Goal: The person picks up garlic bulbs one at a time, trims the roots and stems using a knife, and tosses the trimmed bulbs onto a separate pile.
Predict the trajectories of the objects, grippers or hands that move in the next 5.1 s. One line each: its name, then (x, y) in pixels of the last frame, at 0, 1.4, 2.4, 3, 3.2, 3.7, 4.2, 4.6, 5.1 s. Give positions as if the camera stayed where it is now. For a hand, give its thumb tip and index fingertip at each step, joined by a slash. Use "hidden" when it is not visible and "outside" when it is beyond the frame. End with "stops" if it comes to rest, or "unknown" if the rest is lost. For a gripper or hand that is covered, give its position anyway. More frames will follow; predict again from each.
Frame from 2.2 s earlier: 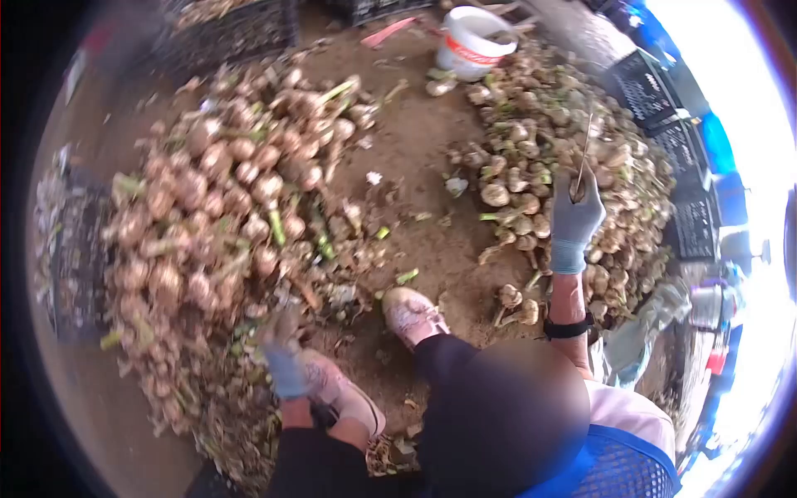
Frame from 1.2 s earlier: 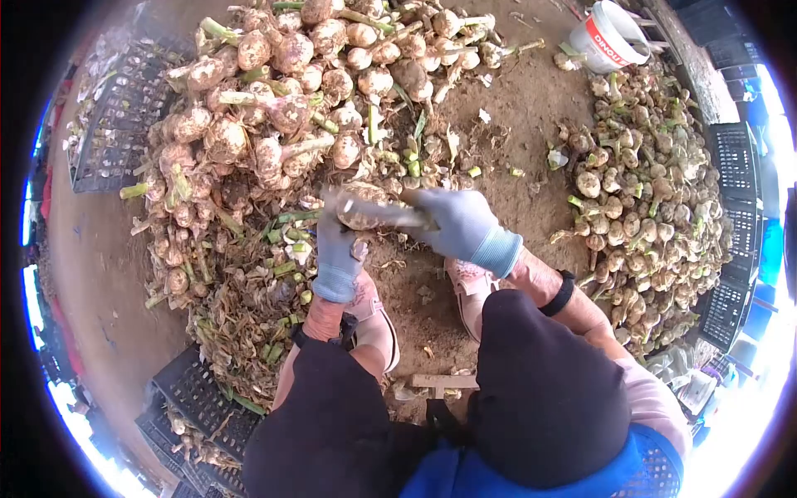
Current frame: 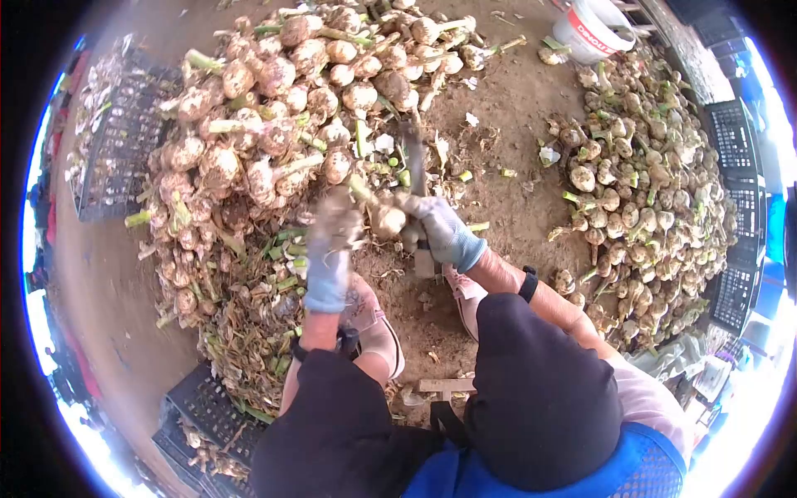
curved knife: (416, 168) (351, 126) (354, 244) (444, 169) (395, 196) (382, 219) (457, 215) (501, 129) (441, 91)
garlic bulb with stem: (360, 96) (360, 96) (370, 218) (377, 256) (405, 238) (373, 234) (443, 223) hidden hidden
left hand: (355, 217)/(352, 204) (342, 231)/(345, 222) (368, 253)/(356, 223) (360, 248)/(369, 229) (377, 244)/(391, 228) (377, 235)/(378, 226) (428, 233)/(422, 204) (369, 233)/(372, 230) (355, 225)/(356, 216)
right hand: (396, 202)/(393, 227) (353, 136)/(369, 129) (415, 244)/(411, 224) (478, 189)/(478, 184) (402, 231)/(403, 225) (414, 233)/(404, 217) (478, 218)/(480, 197) (502, 118)/(510, 98) (426, 118)/(427, 118)

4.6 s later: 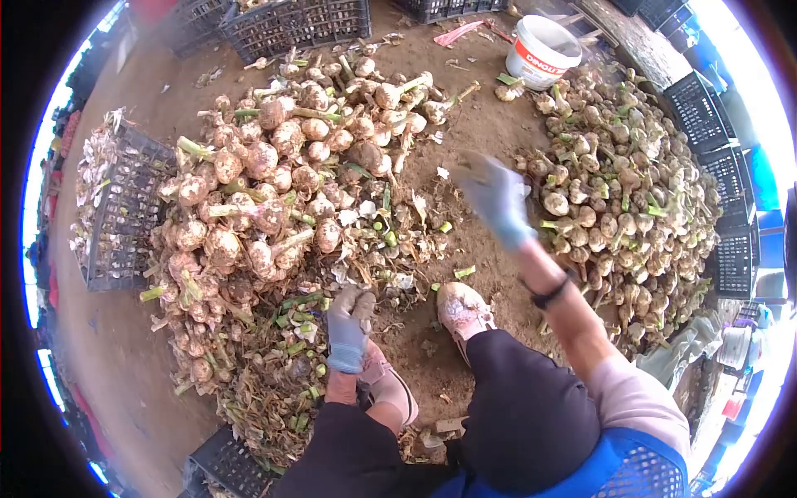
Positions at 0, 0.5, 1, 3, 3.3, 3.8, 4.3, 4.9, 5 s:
curved knife: (463, 181) (409, 152) (336, 160) (354, 330) (362, 336) (366, 308) (357, 319) (353, 317) (349, 318)
muddy garlic bulb: (365, 156) (365, 156) (362, 176) (340, 290) (342, 297) (352, 290) (348, 291) (357, 297) (355, 296)
left hand: (363, 294)/(366, 290) (350, 288)/(350, 280) (367, 293)/(366, 286) (307, 292)/(318, 269) (343, 302)/(337, 266) (334, 291)/(327, 279) (360, 299)/(345, 277) (369, 320)/(362, 297) (370, 323)/(365, 300)
right hand: (462, 171)/(467, 150) (400, 180)/(401, 180) (363, 188)/(354, 167) (391, 299)/(367, 269) (392, 302)/(368, 278) (391, 312)/(377, 281) (391, 319)/(386, 302) (398, 302)/(395, 286) (397, 301)/(394, 285)

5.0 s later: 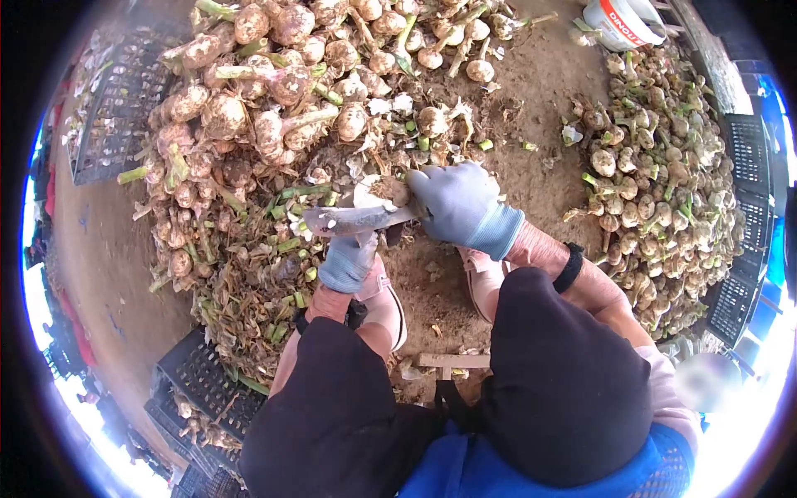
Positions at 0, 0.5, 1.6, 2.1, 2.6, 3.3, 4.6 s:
curved knife: (361, 220) (364, 216) (448, 133) (436, 175) (731, 177) (406, 101) (446, 122)
muddy garlic bulb: (380, 194) (382, 205) (413, 181) (471, 193) hidden hidden hidden
garlic bulb with stem: (432, 121) (432, 121) (432, 121) (432, 121) (432, 121) (392, 140) (410, 179)
left hand: (385, 231)/(384, 202) (377, 236)/(375, 211) (356, 172)/(343, 156) (373, 192)/(361, 180) (320, 195)/(322, 176) (393, 181)/(378, 144) (378, 161)/(354, 138)
right hand: (424, 211)/(425, 191) (431, 207)/(418, 186) (430, 164)/(416, 184) (466, 198)/(465, 182) (720, 204)/(723, 215) (392, 147)/(401, 116) (427, 156)/(425, 177)

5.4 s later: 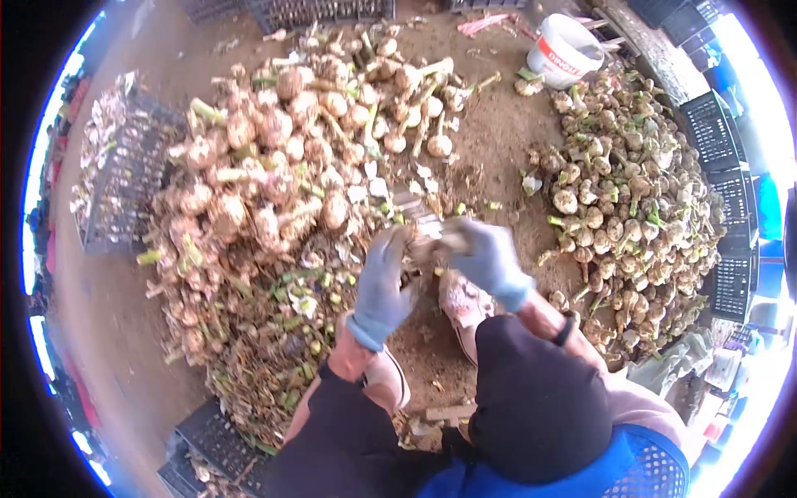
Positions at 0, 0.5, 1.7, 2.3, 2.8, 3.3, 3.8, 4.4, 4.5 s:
curved knife: (423, 224) (336, 157) (382, 242) (379, 233) (430, 247) (609, 171) (401, 148) (353, 285) (355, 287)
garlic bulb with dry stem: (354, 153) hidden (359, 282) (370, 274) (445, 256) hidden hidden hidden hidden
small garlic bulb: (438, 146) (438, 146) (438, 146) (438, 146) (438, 146) (438, 146) (403, 189) (369, 264) (370, 266)
left hand: (416, 265)/(402, 240) (352, 266)/(357, 278) (358, 283)/(363, 273) (368, 250)/(374, 250) (365, 261)/(360, 265) (370, 269)/(373, 269) (368, 256)/(352, 235) (372, 272)/(364, 252) (375, 276)/(369, 257)
right hand: (459, 238)/(456, 223) (376, 165)/(362, 143) (422, 248)/(423, 240) (388, 264)/(389, 268) (432, 257)/(431, 240) (585, 181)/(595, 163) (401, 184)/(405, 189) (402, 284)/(390, 252) (406, 284)/(394, 255)

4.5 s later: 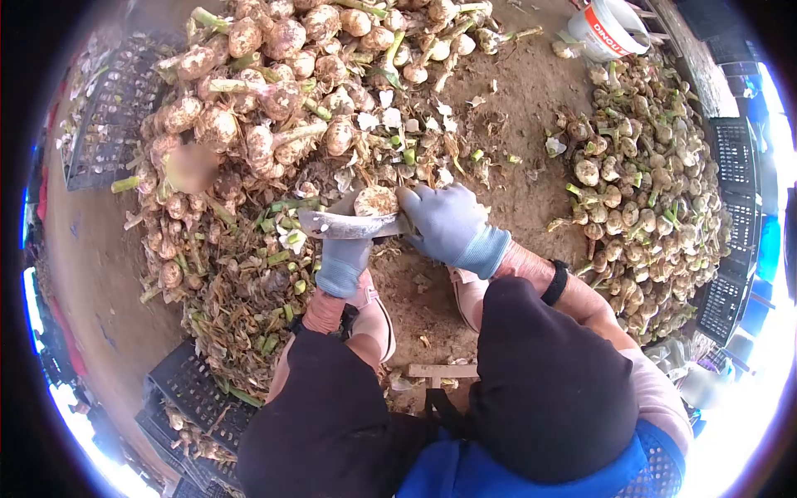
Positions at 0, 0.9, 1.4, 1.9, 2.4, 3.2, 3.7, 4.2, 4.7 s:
curved knife: (355, 225) (435, 154) (407, 186) (650, 153) (400, 31) (358, 212) (400, 180) (363, 207) (395, 175)
small garlic bulb: (375, 203) (409, 202) (435, 206) (634, 179) hidden hidden hidden hidden hidden
small garlic bulb: (415, 73) (415, 73) (415, 73) (415, 73) (415, 71) (372, 192) (371, 214) (370, 199) (399, 213)
left hand: (380, 215)/(375, 192) (370, 188)/(352, 170) (360, 199)/(359, 183) (363, 198)/(360, 191) (341, 212)/(355, 223) (371, 204)/(377, 186) (375, 220)/(389, 217) (369, 215)/(369, 194) (378, 210)/(389, 199)
right hand: (413, 228)/(404, 194) (419, 181)/(407, 204) (435, 205)/(438, 191) (641, 195)/(640, 195) (419, 55)/(422, 36) (410, 212)/(415, 194) (436, 192)/(435, 184) (412, 222)/(401, 194) (403, 206)/(399, 197)

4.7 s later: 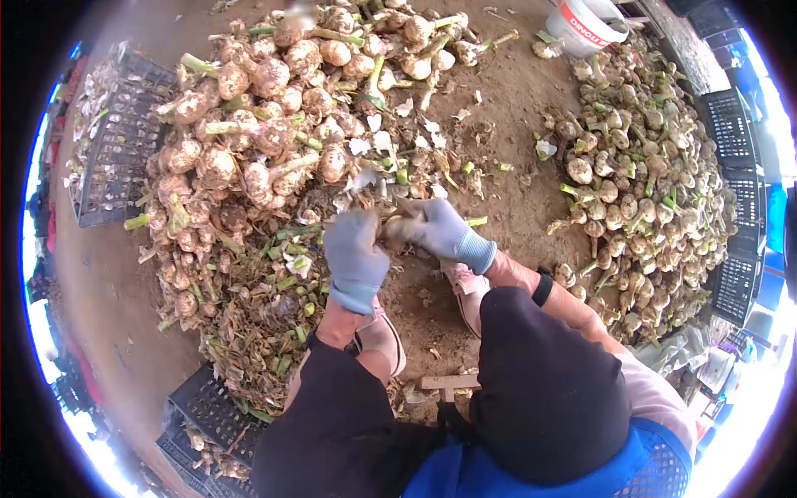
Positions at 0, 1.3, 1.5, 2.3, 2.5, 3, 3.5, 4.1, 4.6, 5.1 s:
curved knife: (384, 197) (371, 207) (490, 179) (545, 188) (401, 147) (385, 179) (357, 227) (356, 247) (360, 252) (377, 243)
large garlic bulb: (333, 163) (333, 163) (333, 163) (333, 163) (333, 163) (348, 191) (370, 205) (373, 224) (373, 235) (385, 237)
left hand: (372, 231)/(381, 220) (369, 247)/(372, 229) (391, 253)/(404, 224) (348, 237)/(363, 238) (347, 245)/(352, 234) (351, 201)/(359, 197) (360, 234)/(371, 210) (374, 256)/(382, 238) (374, 249)/(380, 234) (376, 252)/(390, 235)
right hand: (394, 225)/(391, 217) (379, 227)/(375, 206) (496, 194)/(492, 189) (543, 218)/(550, 203) (394, 176)/(398, 152) (376, 229)/(375, 224) (410, 228)/(407, 207) (415, 238)/(416, 221) (414, 239)/(417, 224) (422, 233)/(415, 221)

